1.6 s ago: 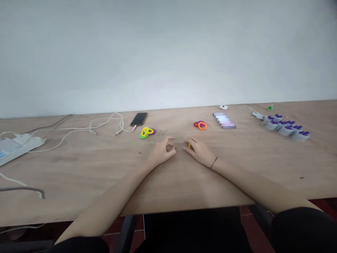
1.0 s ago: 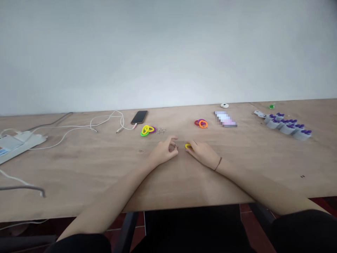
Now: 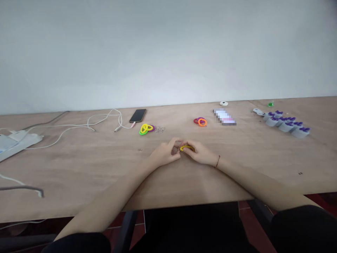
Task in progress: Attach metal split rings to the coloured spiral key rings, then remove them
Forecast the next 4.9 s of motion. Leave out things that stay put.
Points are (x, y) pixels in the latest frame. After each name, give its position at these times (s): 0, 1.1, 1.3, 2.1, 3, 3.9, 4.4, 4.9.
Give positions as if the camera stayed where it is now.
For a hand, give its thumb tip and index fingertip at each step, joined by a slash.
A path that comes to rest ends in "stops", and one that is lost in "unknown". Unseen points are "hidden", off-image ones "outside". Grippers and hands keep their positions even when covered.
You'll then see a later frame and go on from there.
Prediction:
yellow spiral key ring: (186, 148) (186, 148) (187, 147) (186, 151) (181, 155) (184, 152) (189, 141) (199, 125)
left hand: (177, 153)/(182, 142) (177, 153)/(180, 145) (178, 152)/(181, 147) (179, 145)/(182, 143) (178, 146)/(179, 148) (178, 145)/(181, 144) (179, 145)/(182, 142) (178, 149)/(181, 149)
right hand: (184, 149)/(180, 148) (185, 150)/(181, 149) (184, 149)/(181, 148) (184, 148)/(183, 145) (182, 152)/(183, 151) (183, 147)/(183, 147) (189, 137)/(187, 136) (201, 123)/(203, 120)

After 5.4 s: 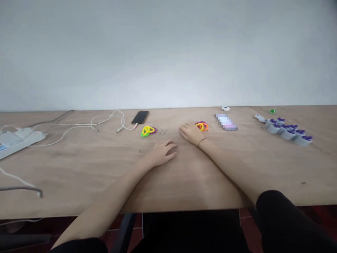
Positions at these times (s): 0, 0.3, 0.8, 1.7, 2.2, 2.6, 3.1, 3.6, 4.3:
metal split ring: hidden hidden hidden (187, 145) (187, 146) (188, 146) (191, 146) (185, 142) (142, 121)
left hand: (177, 154)/(179, 147) (176, 154)/(178, 147) (173, 146)/(176, 140) (186, 145)/(185, 147) (186, 146)/(186, 148) (187, 146)/(189, 147) (191, 147)/(195, 143) (183, 143)/(187, 139) (141, 122)/(143, 119)
right hand: (183, 131)/(181, 130) (170, 132)/(168, 132) (182, 137)/(181, 137) (189, 149)/(186, 149) (190, 150)/(187, 149) (191, 150)/(190, 150) (193, 150)/(192, 150) (188, 146)/(187, 146) (149, 133)/(147, 133)

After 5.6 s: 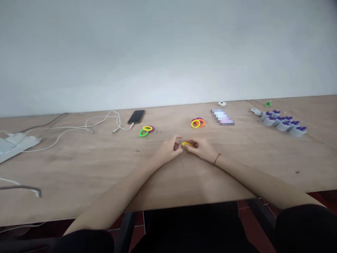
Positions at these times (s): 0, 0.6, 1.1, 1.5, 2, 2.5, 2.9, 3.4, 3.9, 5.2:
metal split ring: (180, 145) (181, 146) (182, 147) (182, 148) (182, 147) (182, 148) (181, 147) (181, 146) (183, 147) (185, 150)
left hand: (180, 149)/(182, 139) (181, 150)/(184, 140) (181, 151)/(185, 141) (182, 150)/(185, 141) (182, 151)/(185, 141) (183, 151)/(185, 141) (180, 150)/(184, 140) (180, 150)/(184, 140) (181, 151)/(185, 141) (183, 152)/(186, 146)
right hand: (187, 146)/(184, 143) (187, 147)/(183, 143) (189, 147)/(183, 142) (188, 148)/(183, 143) (188, 148)/(183, 143) (189, 145)/(183, 143) (187, 151)/(184, 142) (190, 147)/(185, 142) (189, 146)/(186, 145) (187, 151)/(187, 149)

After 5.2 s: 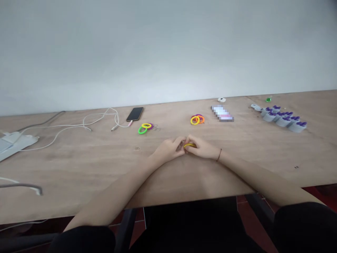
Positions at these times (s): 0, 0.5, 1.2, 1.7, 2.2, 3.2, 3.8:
yellow spiral key ring: (189, 145) (191, 144) (190, 142) (185, 148) (190, 144) (189, 137) (192, 110)
left hand: (182, 149)/(185, 143) (182, 145)/(185, 143) (180, 144)/(182, 143) (178, 142)/(179, 146) (179, 143)/(178, 144) (173, 139)/(177, 140) (174, 146)/(170, 153)
right hand: (186, 148)/(186, 147) (186, 147)/(186, 144) (185, 145)/(184, 140) (185, 146)/(182, 145) (187, 140)/(184, 141) (191, 132)/(190, 133) (195, 113)/(194, 112)

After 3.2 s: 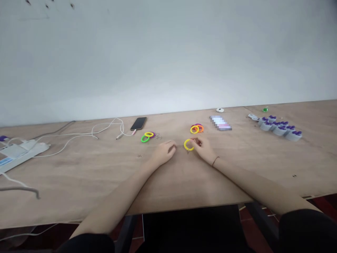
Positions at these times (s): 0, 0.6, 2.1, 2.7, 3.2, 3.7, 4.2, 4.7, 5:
yellow spiral key ring: (189, 145) (193, 120) (192, 125) stops
yellow spiral key ring: (148, 134) (148, 134) (148, 134) (148, 134) (148, 134) (149, 137) (181, 150) (187, 149) (186, 152)
metal split ring: hidden hidden (168, 142) (167, 142) (161, 139) (142, 134) (165, 144) (176, 147) (177, 150)
left hand: (174, 147)/(178, 147) (175, 154)/(172, 161) (168, 145)/(168, 141) (167, 143)/(168, 140) (159, 141)/(160, 137) (142, 136)/(143, 133) (163, 146)/(161, 139) (176, 151)/(177, 143) (176, 153)/(177, 144)
right hand: (191, 140)/(190, 141) (196, 123)/(195, 122) (169, 146)/(168, 145) (169, 145)/(168, 145) (165, 144)/(164, 144) (152, 142)/(148, 142) (186, 155)/(184, 158) (184, 151)/(184, 147) (187, 149)/(182, 146)

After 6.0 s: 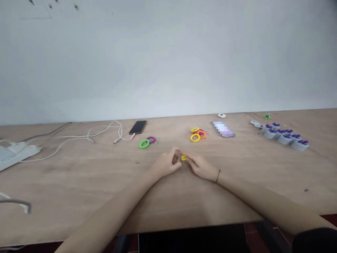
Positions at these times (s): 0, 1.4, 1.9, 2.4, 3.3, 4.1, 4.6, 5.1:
left hand: (178, 163)/(181, 153) (178, 165)/(181, 154) (176, 163)/(180, 158) (179, 156)/(179, 157) (179, 155)/(180, 159) (177, 157)/(176, 160) (180, 156)/(182, 156) (182, 157)/(185, 155)
right hand: (188, 160)/(179, 154) (186, 161)/(178, 156) (185, 159)/(180, 158) (184, 159)/(182, 157) (184, 160)/(184, 159) (184, 160)/(183, 160) (184, 158)/(183, 157) (186, 154)/(184, 153)

